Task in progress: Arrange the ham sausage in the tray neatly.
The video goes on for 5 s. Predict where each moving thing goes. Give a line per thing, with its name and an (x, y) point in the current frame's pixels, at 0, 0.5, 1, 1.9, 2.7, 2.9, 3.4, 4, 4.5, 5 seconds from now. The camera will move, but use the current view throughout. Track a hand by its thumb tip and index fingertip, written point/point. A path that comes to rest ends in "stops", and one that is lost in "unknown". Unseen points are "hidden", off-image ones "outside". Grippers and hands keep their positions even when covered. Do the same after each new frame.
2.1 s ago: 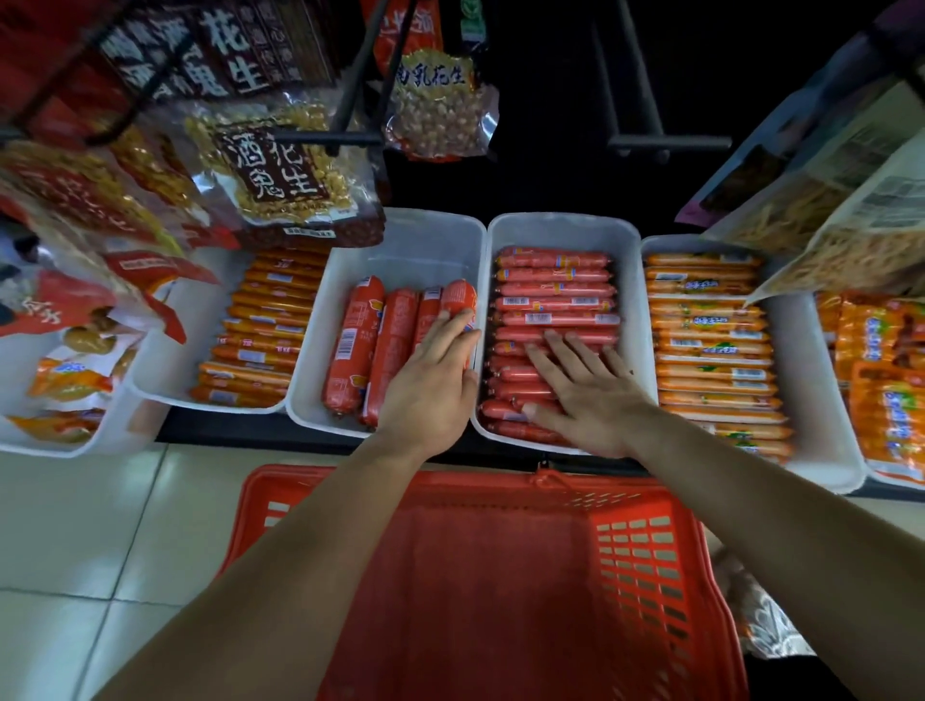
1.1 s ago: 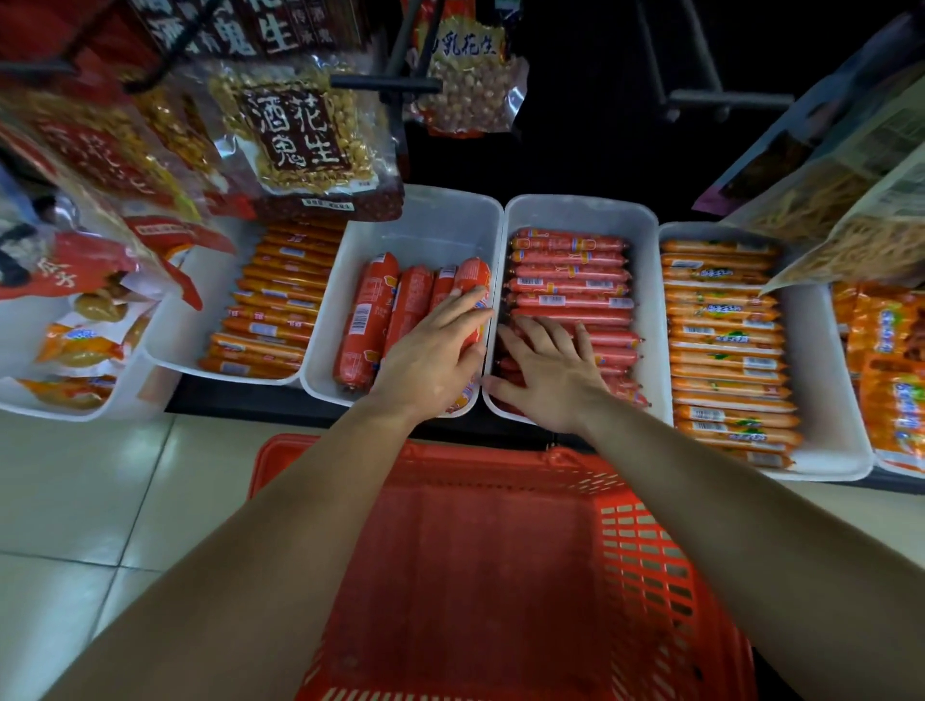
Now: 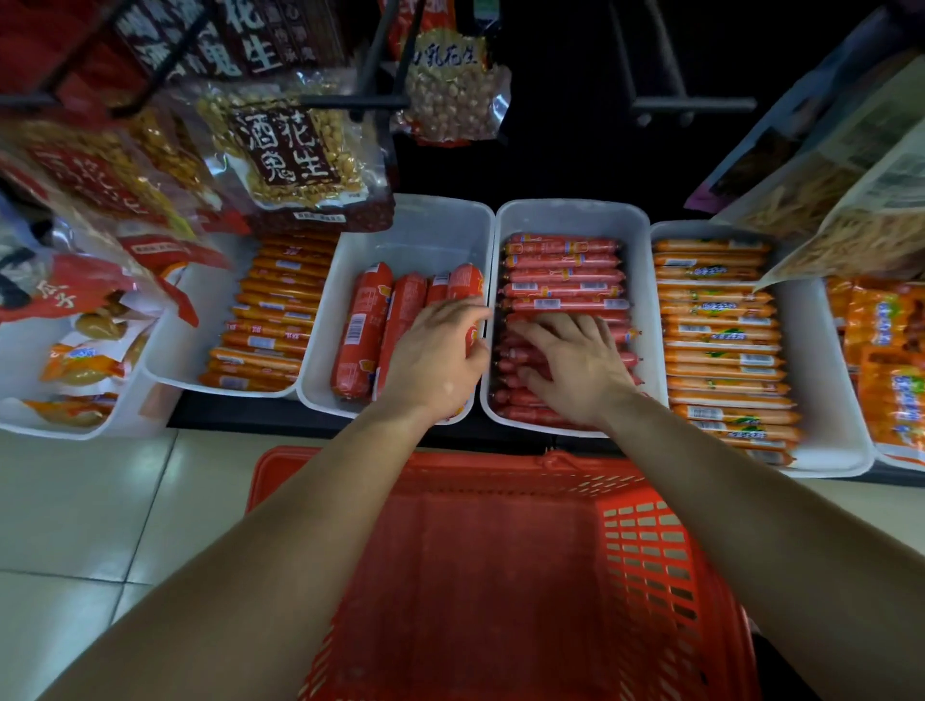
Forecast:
left hand: (483, 339)/(490, 305) (556, 340)/(527, 314) (559, 354)/(541, 317) (558, 288)/(535, 257) (560, 255)/(545, 242) (555, 257)/(535, 238) (560, 278)/(533, 239) (569, 375)/(525, 311) (500, 374)/(501, 336) (439, 373)/(439, 344)
right hand: (519, 368)/(512, 322) (591, 368)/(591, 318) (576, 385)/(580, 318) (560, 311)/(575, 259) (551, 297)/(572, 239) (552, 298)/(574, 235) (566, 298)/(585, 246) (584, 351)/(590, 303) (546, 370)/(526, 326) (502, 401)/(493, 403)

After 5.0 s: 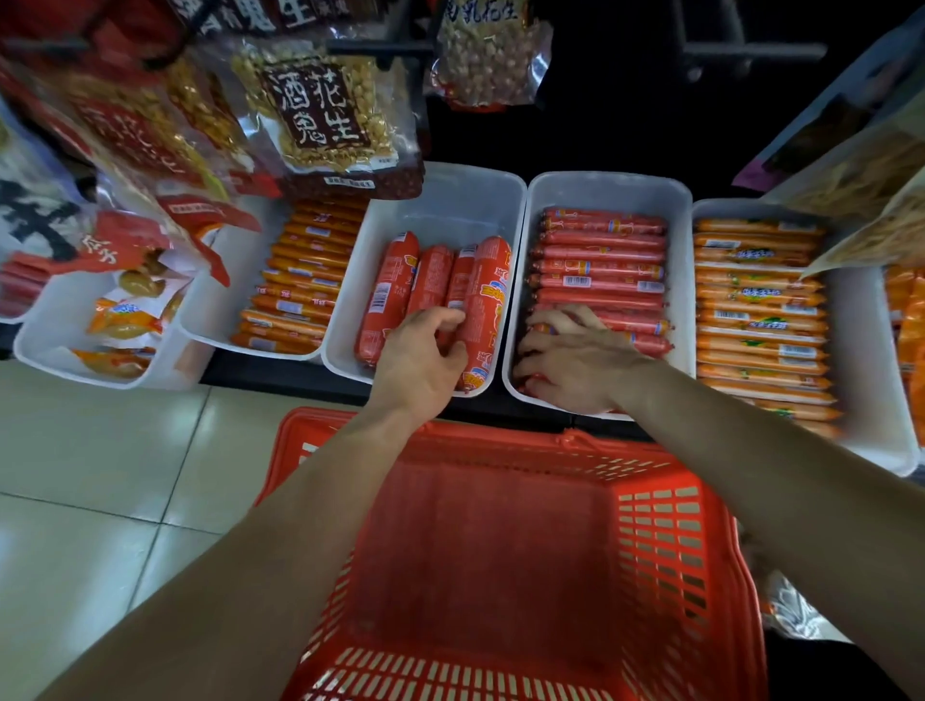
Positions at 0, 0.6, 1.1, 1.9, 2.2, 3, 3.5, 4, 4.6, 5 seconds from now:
left hand: (463, 344)/(464, 315) (509, 297)/(511, 264) (596, 277)/(568, 255) (534, 309)/(539, 271) (558, 332)/(556, 284) (527, 340)/(536, 296) (513, 316)/(515, 271) (552, 273)/(547, 227) (556, 278)/(551, 228) (558, 282)/(553, 233)
right hand: (525, 377)/(515, 378) (552, 336)/(534, 319) (593, 297)/(612, 254) (581, 331)/(593, 274) (581, 299)/(591, 248) (580, 292)/(594, 237) (576, 280)/(601, 231) (595, 256)/(612, 210) (593, 261)/(615, 217) (590, 249)/(617, 201)

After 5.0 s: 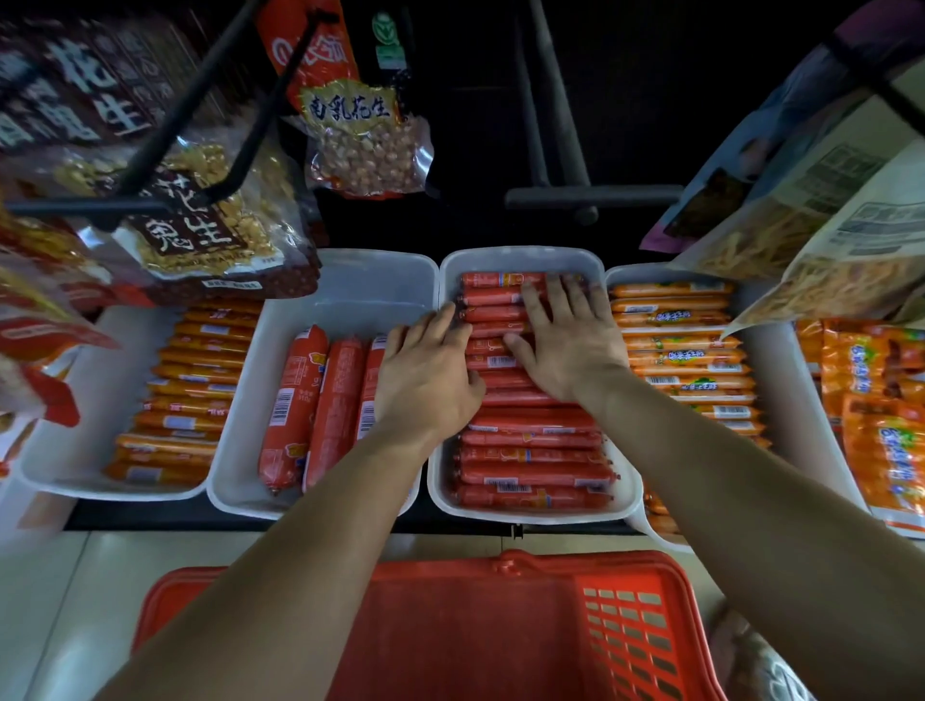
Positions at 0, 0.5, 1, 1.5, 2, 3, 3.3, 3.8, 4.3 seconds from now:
thick red ham sausage: (293, 406) (293, 406) (293, 406) (279, 399) stops
thick red ham sausage: (396, 414) (396, 414) (389, 417) (384, 418) (380, 419) (373, 421) (373, 421) (379, 428) (374, 431)
left hand: (480, 368)/(468, 315) (449, 364)/(451, 318) (329, 483)/(340, 431) (339, 477)/(344, 406) (301, 430)/(304, 390) (253, 424)/(239, 368) (258, 419)/(241, 365) (320, 450)/(281, 376) (318, 451)/(283, 377)
right hand: (509, 328)/(531, 275) (525, 336)/(550, 283) (360, 468)/(359, 400) (374, 464)/(372, 394) (356, 422)/(360, 372) (272, 353)/(291, 312) (273, 366)/(293, 327) (317, 360)/(372, 344) (336, 367)/(363, 322)

